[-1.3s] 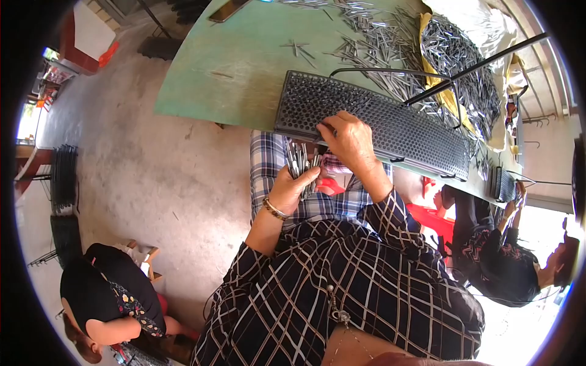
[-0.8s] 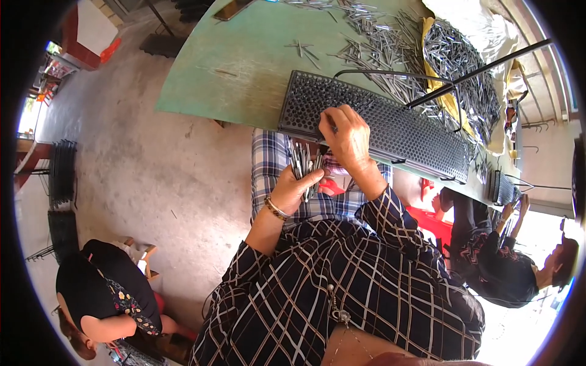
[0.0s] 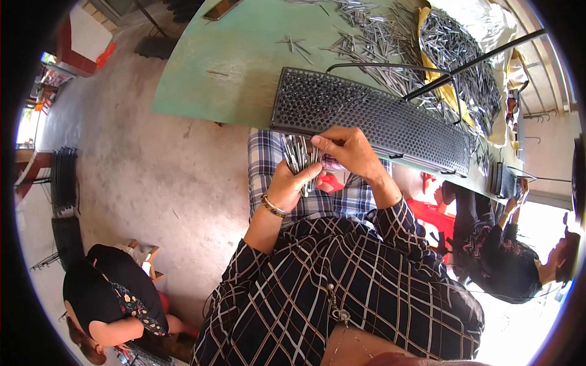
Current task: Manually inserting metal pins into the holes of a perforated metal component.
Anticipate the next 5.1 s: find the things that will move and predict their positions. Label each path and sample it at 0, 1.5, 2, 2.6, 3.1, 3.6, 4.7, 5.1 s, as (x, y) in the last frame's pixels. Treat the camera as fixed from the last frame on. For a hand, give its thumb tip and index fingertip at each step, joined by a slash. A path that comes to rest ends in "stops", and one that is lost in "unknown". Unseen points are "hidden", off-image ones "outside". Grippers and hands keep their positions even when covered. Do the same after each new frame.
thin metal pin: (315, 154) (331, 112) (330, 111) hidden hidden hidden hidden hidden
left hand: (319, 166)/(320, 155) (325, 171)/(327, 164) (324, 171)/(327, 162) (324, 171)/(327, 166) (322, 170)/(326, 169) (322, 170)/(326, 161) (306, 164)/(309, 158) (308, 163)/(307, 152)
right hand: (319, 141)/(319, 139) (336, 107)/(334, 103) (334, 109)/(332, 105) (331, 117)/(330, 109) (334, 117)/(332, 108) (328, 118)/(330, 109) (301, 102)/(299, 95) (297, 115)/(297, 105)

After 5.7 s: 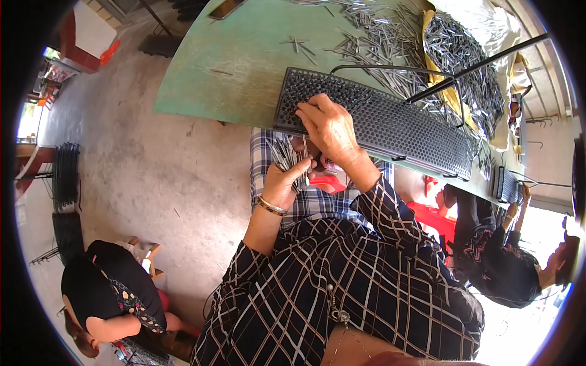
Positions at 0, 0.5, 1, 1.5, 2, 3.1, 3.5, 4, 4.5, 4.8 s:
bundle of metal pins: (290, 162) (289, 162) (292, 158) (296, 161) (300, 160) (306, 163) (307, 162) (311, 163) (321, 175) (325, 175)
thin metal pin: (305, 148) (304, 148) (315, 128) hidden hidden hidden hidden hidden hidden hidden
thin metal pin: hidden hidden hidden hidden hidden hidden hidden hidden (326, 161) (341, 131)
left hand: (307, 161)/(304, 149) (307, 162)/(304, 150) (308, 158)/(306, 146) (309, 161)/(311, 151) (316, 164)/(319, 154) (320, 169)/(322, 160) (323, 170)/(324, 163) (326, 173)/(325, 158) (334, 189)/(335, 180) (339, 180)/(342, 169)
right hand: (302, 117)/(301, 108) (303, 119)/(302, 107) (312, 111)/(312, 107) (307, 118)/(310, 112) (312, 130)/(312, 131) (314, 117)/(318, 112) (314, 117)/(317, 113) (318, 122)/(318, 113) (327, 146)/(324, 147) (352, 117)/(350, 113)

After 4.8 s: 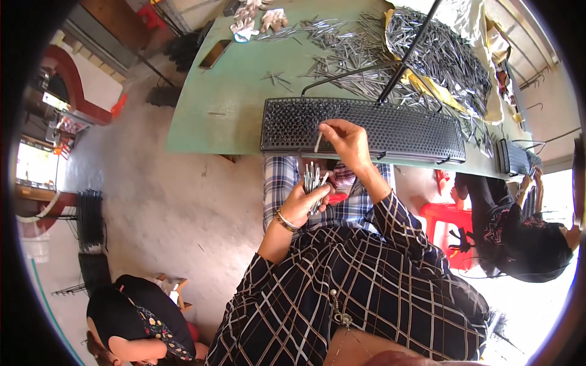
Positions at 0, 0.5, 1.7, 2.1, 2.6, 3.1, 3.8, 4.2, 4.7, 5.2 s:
bundle of metal pins: (313, 184) (305, 184) (313, 176) (320, 161) (323, 166) (330, 164) (327, 169) (320, 163) stops
thin metal pin: (318, 142) (302, 136) hidden hidden hidden hidden hidden hidden hidden hidden
thin metal pin: hidden hidden hidden hidden hidden hidden hidden hidden (325, 154) (323, 124)
left hand: (326, 187)/(329, 177) (320, 189)/(322, 185) (329, 179)/(331, 178) (335, 164)/(337, 161) (337, 171)/(340, 167) (343, 175)/(347, 169) (335, 168)/(341, 163) (333, 166)/(335, 160) stops
right hand: (324, 127)/(324, 125) (307, 128)/(309, 120) (334, 155)/(331, 157) (330, 111)/(332, 107) (322, 124)/(324, 116) (333, 130)/(333, 134) (327, 123)/(328, 116) (332, 127)/(337, 125) (332, 146)/(333, 145) (327, 116)/(327, 109)

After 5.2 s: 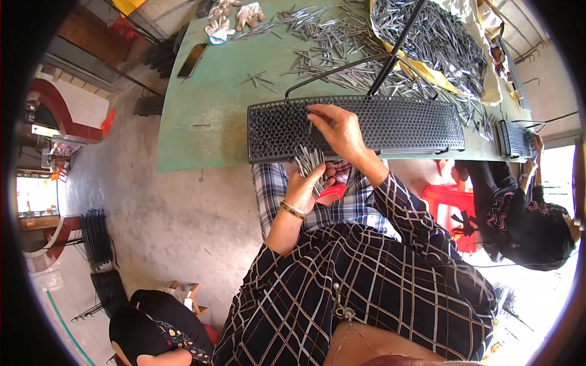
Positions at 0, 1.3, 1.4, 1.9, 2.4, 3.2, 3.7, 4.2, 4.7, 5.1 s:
thin metal pin: hidden (322, 154) (321, 155) (325, 153) (315, 121) hidden hidden hidden hidden hidden
thin metal pin: hidden hidden hidden hidden (324, 151) (324, 153) (322, 151) (312, 135) hidden hidden
right hand: (313, 119)/(313, 111) (320, 142)/(320, 141) (319, 142)/(319, 142) (324, 139)/(323, 136) (318, 117)/(317, 111) (314, 128)/(313, 120) (319, 128)/(319, 121) (313, 125)/(312, 119) (309, 128)/(309, 119) (309, 136)/(305, 126)

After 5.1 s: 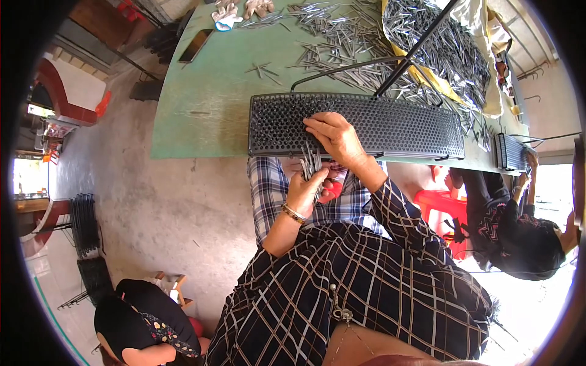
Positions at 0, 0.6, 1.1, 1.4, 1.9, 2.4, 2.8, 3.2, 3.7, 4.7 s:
bundle of metal pins: (312, 167) (315, 167) (314, 169) (308, 180) (307, 176) (340, 160) stops
thin metal pin: hidden hidden (316, 150) (318, 161) (327, 154) hidden hidden hidden hidden hidden
thin metal pin: hidden hidden hidden hidden hidden hidden hidden (354, 155) (363, 116) hidden
left hand: (325, 169)/(328, 166) (327, 172)/(331, 165) (323, 172)/(324, 170) (317, 183)/(319, 184) (316, 177)/(318, 182) (352, 160)/(354, 165) (353, 162)/(356, 165) (353, 163)/(358, 164) stops
right hand: (313, 131)/(309, 121) (316, 140)/(316, 140) (318, 135)/(318, 139) (319, 147)/(318, 152) (336, 138)/(329, 136) (362, 144)/(361, 135) (371, 152)/(369, 147) (357, 155)/(357, 153) (368, 108)/(366, 105) (352, 94)/(353, 88)

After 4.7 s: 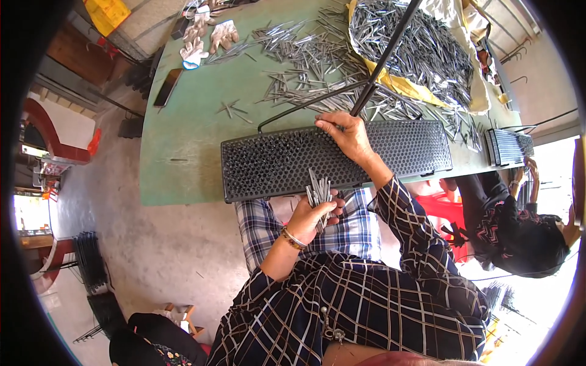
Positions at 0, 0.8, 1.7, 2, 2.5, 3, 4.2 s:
thin metal pin: hidden hidden (332, 166) (332, 129) hidden hidden hidden
right hand: (320, 126)/(321, 118) (319, 133)/(319, 124) (331, 150)/(328, 151) (336, 123)/(335, 118) (331, 124)/(331, 118) (330, 129)/(330, 123) (329, 173)/(329, 173)

